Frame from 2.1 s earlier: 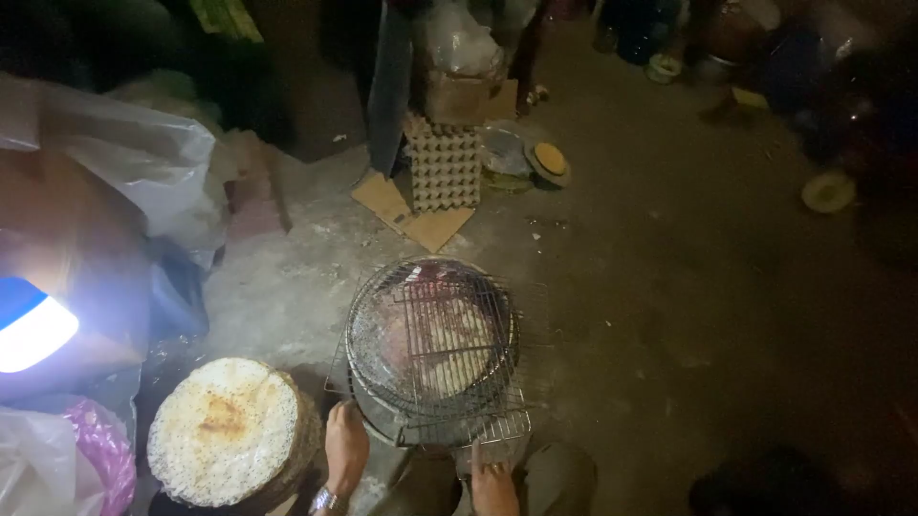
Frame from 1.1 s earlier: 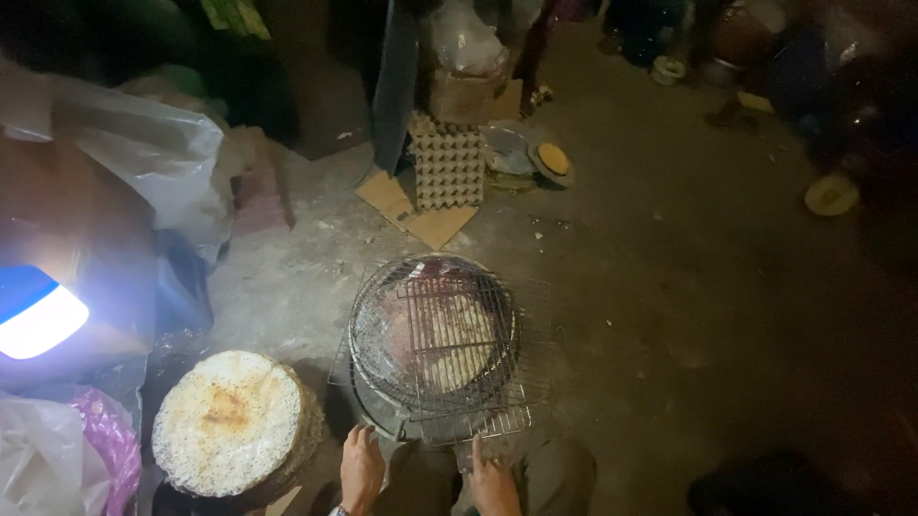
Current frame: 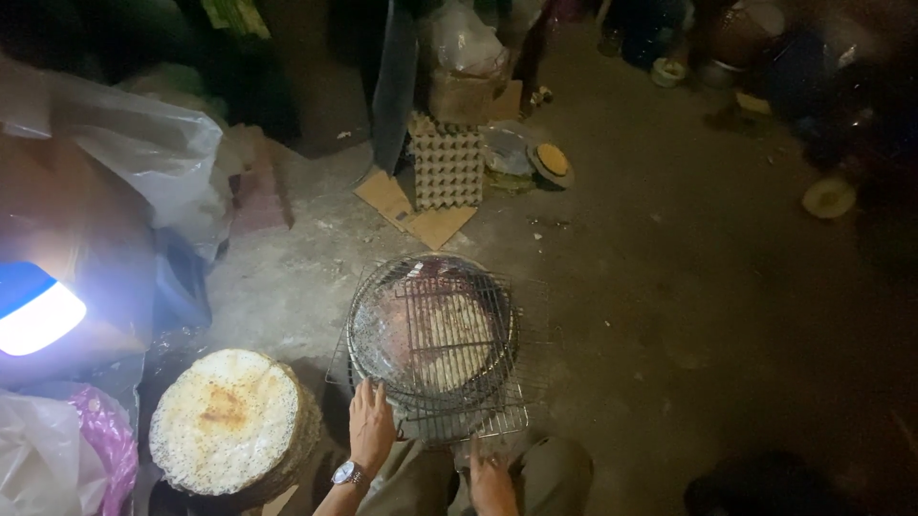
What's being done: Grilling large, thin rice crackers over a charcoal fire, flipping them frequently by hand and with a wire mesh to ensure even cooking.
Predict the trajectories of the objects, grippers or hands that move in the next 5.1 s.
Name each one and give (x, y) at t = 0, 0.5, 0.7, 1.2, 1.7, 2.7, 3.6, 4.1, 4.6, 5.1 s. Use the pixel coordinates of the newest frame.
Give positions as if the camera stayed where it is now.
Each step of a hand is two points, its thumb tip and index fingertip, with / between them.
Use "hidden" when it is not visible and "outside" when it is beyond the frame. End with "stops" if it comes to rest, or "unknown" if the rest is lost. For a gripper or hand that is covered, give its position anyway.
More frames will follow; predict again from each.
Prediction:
large round rice cracker: (429, 337) (429, 337) (429, 337) (429, 337) (429, 337) (429, 334) (420, 332) (419, 347) stops
rectangular wire mesh with handle: (459, 353) (457, 355) (458, 356) (458, 358) (457, 358) (455, 343) (471, 264) (460, 358) stops
left hand: (387, 406)/(381, 382) (386, 405)/(386, 375) (386, 403)/(386, 373) (387, 404)/(387, 375) (389, 397)/(390, 371) (390, 382)/(392, 356) (376, 366)/(382, 366) (403, 405)/(394, 394) (390, 435)/(388, 423) (384, 413)/(379, 405)
right hand: (481, 471)/(474, 432) (479, 472)/(473, 437) (477, 472)/(471, 438) (477, 474)/(471, 441) (469, 476)/(471, 442) (471, 455)/(485, 415) (539, 270)/(557, 239) (479, 469)/(472, 434) (465, 471)/(465, 437) (466, 476)/(465, 445)

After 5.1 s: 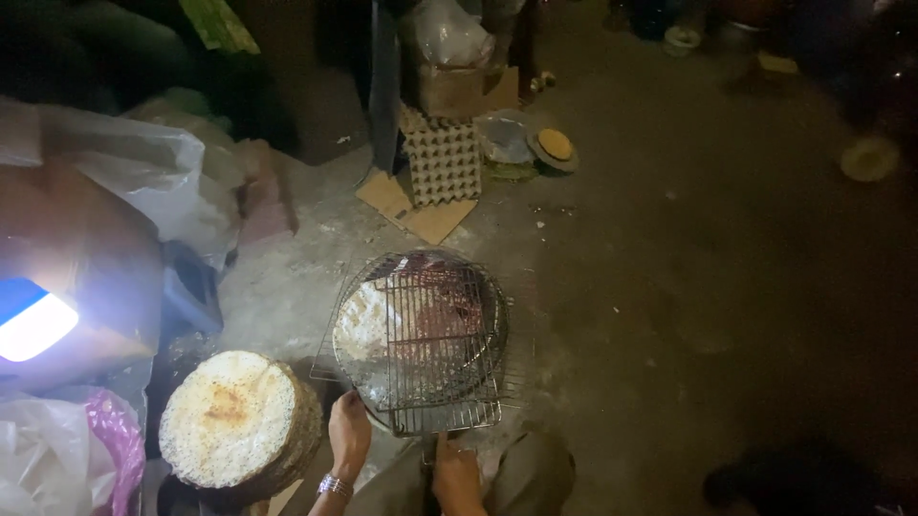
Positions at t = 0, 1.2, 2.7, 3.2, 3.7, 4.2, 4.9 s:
large round rice cracker: (400, 341) (400, 341) (400, 341) (400, 341) (400, 341) (390, 311) (414, 363)
rectangular wire mesh with handle: (440, 350) (440, 351) (439, 353) (439, 352) (436, 353) (413, 312) (411, 283)
left hand: (360, 401)/(357, 394) (365, 422)/(367, 387) (378, 414)/(371, 379) (372, 415)/(369, 375) (361, 412)/(371, 368) (383, 343)/(384, 329) (366, 319)/(365, 322)
right hand: (445, 462)/(443, 431) (453, 458)/(448, 431) (442, 471)/(449, 433) (441, 470)/(448, 432) (435, 473)/(445, 431) (455, 381)/(469, 341) (468, 334)/(481, 295)

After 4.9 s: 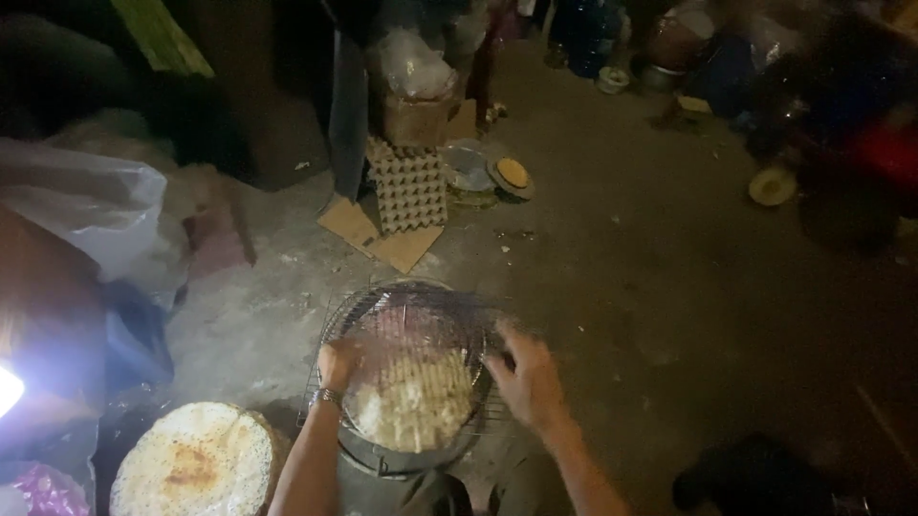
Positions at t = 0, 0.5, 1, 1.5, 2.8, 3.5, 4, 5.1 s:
rectangular wire mesh with handle: (430, 315) (439, 374) stops
left hand: (358, 348)/(355, 351) (342, 354)/(332, 340) (353, 465)/(347, 448) (362, 483)/(360, 467) (379, 474)/(369, 431) (383, 470)/(371, 431) stops
right hand: (492, 365)/(501, 325) (445, 504)/(454, 460) stops

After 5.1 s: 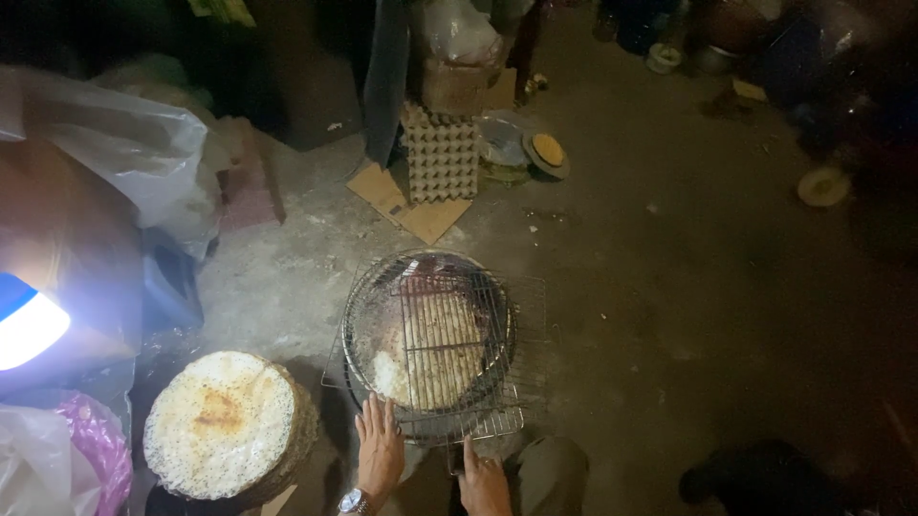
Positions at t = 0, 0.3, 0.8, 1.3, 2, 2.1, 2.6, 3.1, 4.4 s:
rectangular wire mesh with handle: (456, 353) (457, 352) (457, 353) (457, 339) (476, 251) (468, 258) (462, 343) (459, 351) (460, 352)
left hand: (399, 436)/(390, 399) (400, 436)/(390, 398) (405, 432)/(385, 394) (436, 391)/(440, 362) (368, 351)/(367, 347) (362, 379)/(367, 353) (376, 379)/(374, 376) (375, 415)/(370, 412) (375, 421)/(363, 403)
right hand: (459, 475)/(469, 436) (460, 476)/(470, 434) (459, 473)/(473, 433) (489, 423)/(503, 378) (539, 264)/(556, 224) (532, 270)/(549, 230) (473, 462)/(478, 417) (480, 469)/(479, 429) (477, 468)/(481, 431)

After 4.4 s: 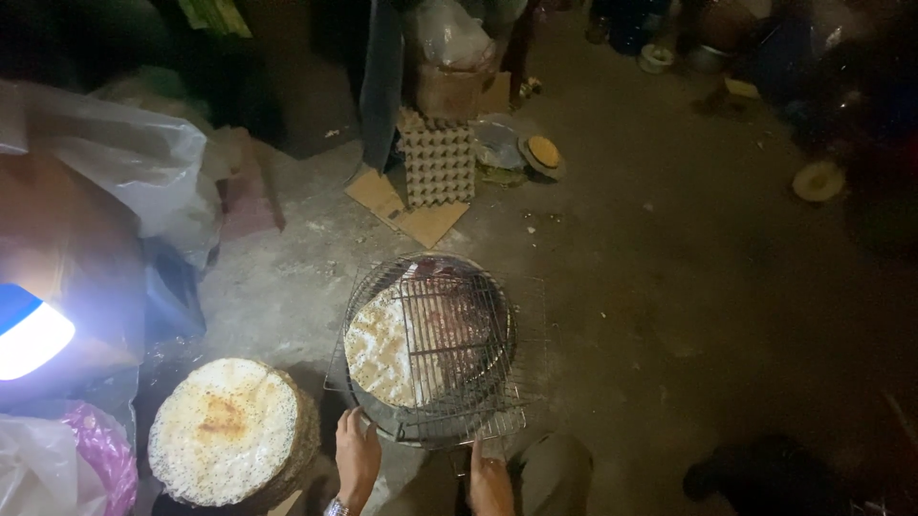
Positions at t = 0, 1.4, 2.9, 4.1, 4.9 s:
rectangular wire mesh with handle: (458, 355) (458, 355) (458, 357) (455, 360) (475, 308)
left hand: (374, 427)/(362, 409) (379, 425)/(365, 387) (381, 415)/(370, 376) (374, 404)/(380, 368) (425, 337)/(429, 325)
right hand: (478, 471)/(481, 434) (474, 478)/(479, 436) (476, 483)/(479, 442) (474, 475)/(476, 441) (541, 364)/(551, 322)

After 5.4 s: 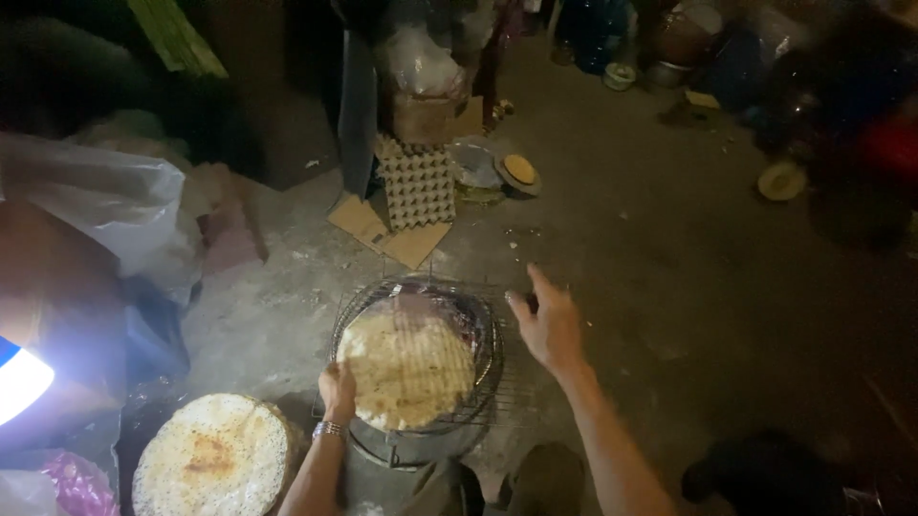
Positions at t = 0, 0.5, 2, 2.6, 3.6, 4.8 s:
large round rice cracker: (406, 367) (392, 361) stops
rectangular wire mesh with handle: (452, 291) (445, 364) (445, 370) stops
left hand: (347, 361)/(349, 367) (325, 350)/(319, 351) (366, 459)/(360, 431) (382, 452)/(371, 412) (384, 446)/(373, 405) (377, 440)/(374, 398)
right hand: (508, 301)/(530, 269) (462, 479)/(468, 439) (465, 494)/(470, 452) stops

